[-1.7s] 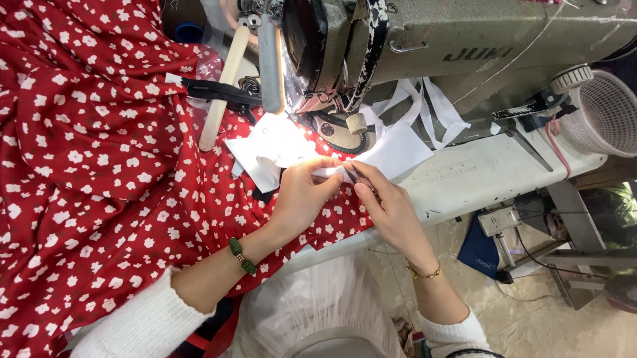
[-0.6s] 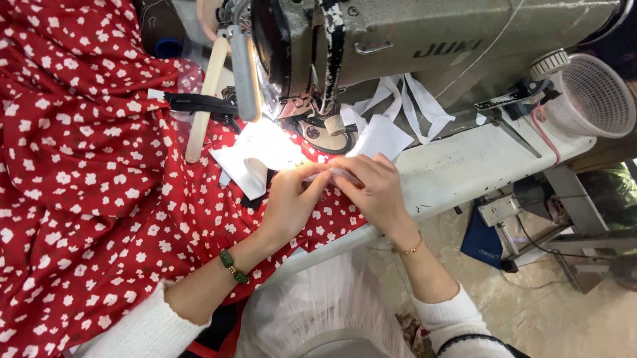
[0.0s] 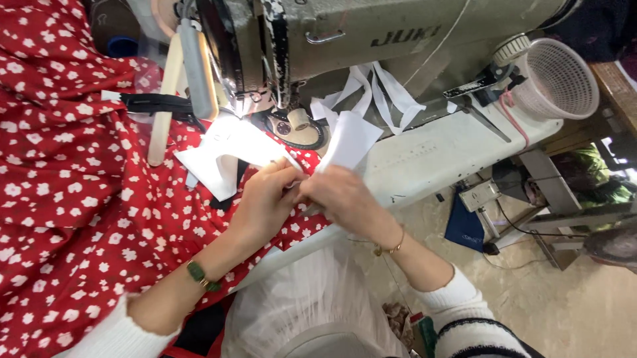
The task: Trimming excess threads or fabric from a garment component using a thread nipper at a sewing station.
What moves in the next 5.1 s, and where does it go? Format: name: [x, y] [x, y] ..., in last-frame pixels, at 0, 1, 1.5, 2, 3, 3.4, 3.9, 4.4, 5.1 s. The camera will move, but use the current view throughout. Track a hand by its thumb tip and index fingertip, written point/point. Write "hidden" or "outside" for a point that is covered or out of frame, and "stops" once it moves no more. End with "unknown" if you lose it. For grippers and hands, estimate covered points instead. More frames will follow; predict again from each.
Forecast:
white fabric strip: [254, 147] [218, 179] [209, 185] [208, 186] [250, 165] [246, 154] [246, 155] [248, 155] [250, 159]
metal thread nipper: hidden [499, 138] [554, 91] [611, 43] [356, 187] [344, 175] [326, 178] stops
left hand: [302, 187]/[308, 184] [226, 221]/[228, 192] [208, 251]/[212, 230] [212, 218]/[212, 196] [300, 177]/[312, 181] [305, 167]/[292, 163] [308, 174]/[301, 170] [311, 170]/[307, 170] [310, 175]/[306, 181]
right hand: [312, 192]/[302, 192] [465, 146]/[486, 132] [503, 108]/[502, 108] [598, 52]/[578, 63] [348, 174]/[348, 170] [342, 182]/[335, 160] [325, 187]/[310, 162] stops

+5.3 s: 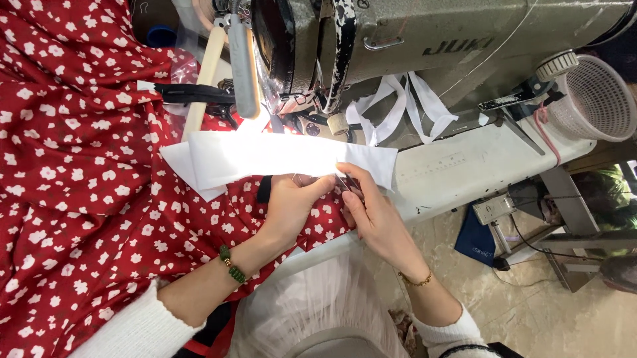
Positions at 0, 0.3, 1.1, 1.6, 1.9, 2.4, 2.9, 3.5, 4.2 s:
metal thread nipper: [351, 186] [352, 185] [353, 187] [359, 182] [365, 182] [390, 170] [370, 177] [487, 147] [370, 174]
left hand: [333, 183]/[328, 189] [329, 181]/[328, 191] [332, 183]/[331, 193] [333, 181]/[332, 194] [336, 182]/[333, 195] [321, 166]/[333, 182] [325, 164]/[339, 181] [319, 165]/[330, 185] [328, 174]/[334, 185]
right hand: [347, 191]/[337, 166] [348, 193]/[338, 168] [351, 193]/[339, 174] [359, 185]/[347, 174] [341, 184]/[349, 183] [373, 168]/[369, 178] [343, 183]/[348, 177] [461, 142]/[463, 151] [339, 178]/[345, 180]

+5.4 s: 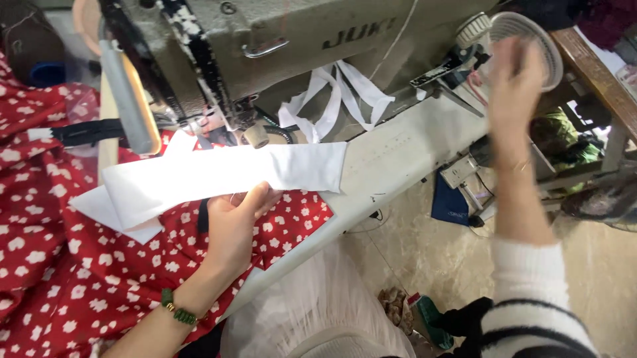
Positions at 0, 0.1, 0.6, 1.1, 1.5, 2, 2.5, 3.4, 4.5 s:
white fabric strip: [209, 172] [208, 171] [202, 184] [195, 188] stops
metal thread nipper: [517, 60] [426, 123] [316, 201] [308, 192] [300, 192] [299, 191] stops
left hand: [266, 183]/[272, 205] [262, 188]/[261, 182] [283, 182]/[288, 182] [281, 175]/[288, 181] [283, 178]/[286, 181] [286, 181]/[289, 183] [279, 185]/[283, 179] [278, 182]/[286, 183] [282, 185]/[291, 185]
right hand: [506, 41]/[497, 45] [398, 114]/[404, 114] [304, 176]/[304, 178] [308, 197]/[292, 174] [301, 201]/[283, 177] [301, 200]/[285, 181] [298, 200]/[281, 176] [296, 199]/[278, 179] [296, 197]/[280, 181]

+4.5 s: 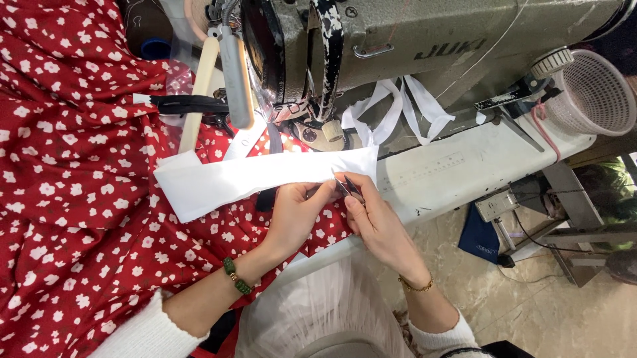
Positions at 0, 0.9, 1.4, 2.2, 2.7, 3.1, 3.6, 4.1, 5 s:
metal thread nipper: [349, 190] [348, 191] [347, 191] [372, 191] [412, 179] [378, 190] [436, 170] [376, 197] [359, 195]
left hand: [339, 182]/[345, 185] [327, 188]/[336, 195] [326, 187]/[338, 198] [336, 188]/[347, 195] [327, 191]/[337, 207] [328, 194]/[335, 210] [327, 191]/[335, 210] [339, 180]/[344, 186] [342, 181]/[344, 186]
right hand: [350, 196]/[335, 179] [350, 199]/[333, 177] [349, 199]/[334, 177] [352, 194]/[349, 174] [386, 170]/[390, 175] [348, 193]/[355, 187] [414, 166]/[418, 170] [365, 177]/[363, 183] [359, 203]/[347, 180]

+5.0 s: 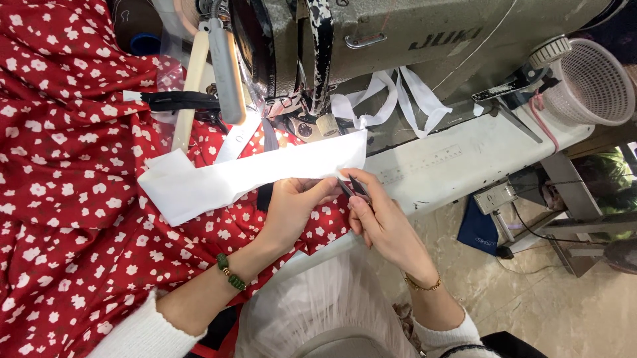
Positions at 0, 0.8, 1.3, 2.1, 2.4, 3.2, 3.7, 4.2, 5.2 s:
metal thread nipper: [355, 189] [355, 181] [348, 187] [349, 188] [350, 188] [356, 176] [382, 178] [407, 180] [393, 187]
left hand: [338, 176]/[341, 181] [348, 189]/[347, 188] [337, 179]/[346, 184] [335, 180]/[341, 184] [336, 179]/[343, 183] [332, 187]/[335, 199] [340, 185]/[346, 190] [338, 182]/[347, 183] [345, 194]/[343, 194]
right hand: [355, 197]/[343, 174] [354, 183]/[345, 189] [351, 195]/[336, 172] [352, 197]/[339, 172] [352, 196]/[337, 179] [337, 179]/[344, 179] [380, 151]/[390, 155] [378, 179]/[380, 166] [369, 184]/[362, 185]

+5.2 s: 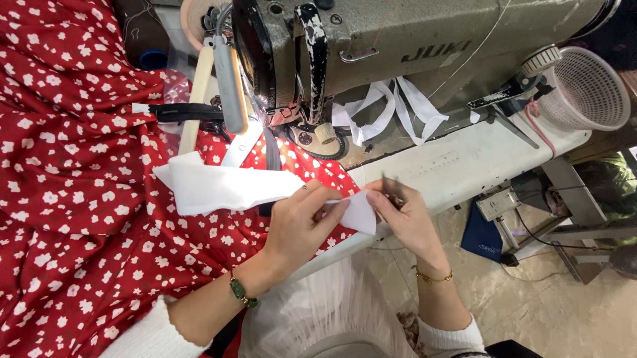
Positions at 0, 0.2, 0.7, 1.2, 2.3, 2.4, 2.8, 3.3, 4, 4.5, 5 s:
white fabric strip: [257, 187] [256, 185] [256, 186] [254, 187] [258, 186] [258, 186] [260, 186] [263, 180] [264, 178] [268, 172] [271, 171]
metal thread nipper: [391, 193] [391, 197] [389, 208] [360, 206] [393, 199] [392, 199] [397, 199] [423, 184] [453, 168] [434, 161] outside
left hand: [344, 200]/[343, 200] [334, 189]/[335, 190] [331, 195]/[333, 188] [330, 194]/[337, 188] [331, 193]/[333, 187] [334, 194]/[334, 188] [337, 197]/[337, 187] [344, 207]/[345, 205] [348, 210]/[345, 211] [349, 207]/[351, 196] [338, 201]/[342, 193]
right hand: [368, 191]/[361, 192] [379, 191]/[381, 173] [386, 212]/[373, 195] [355, 208]/[343, 182] [369, 202]/[376, 177] [363, 206]/[378, 180] [366, 188]/[375, 188] [367, 199]/[363, 209] [443, 155]/[445, 159] [420, 164]/[430, 163] [622, 80]/outside

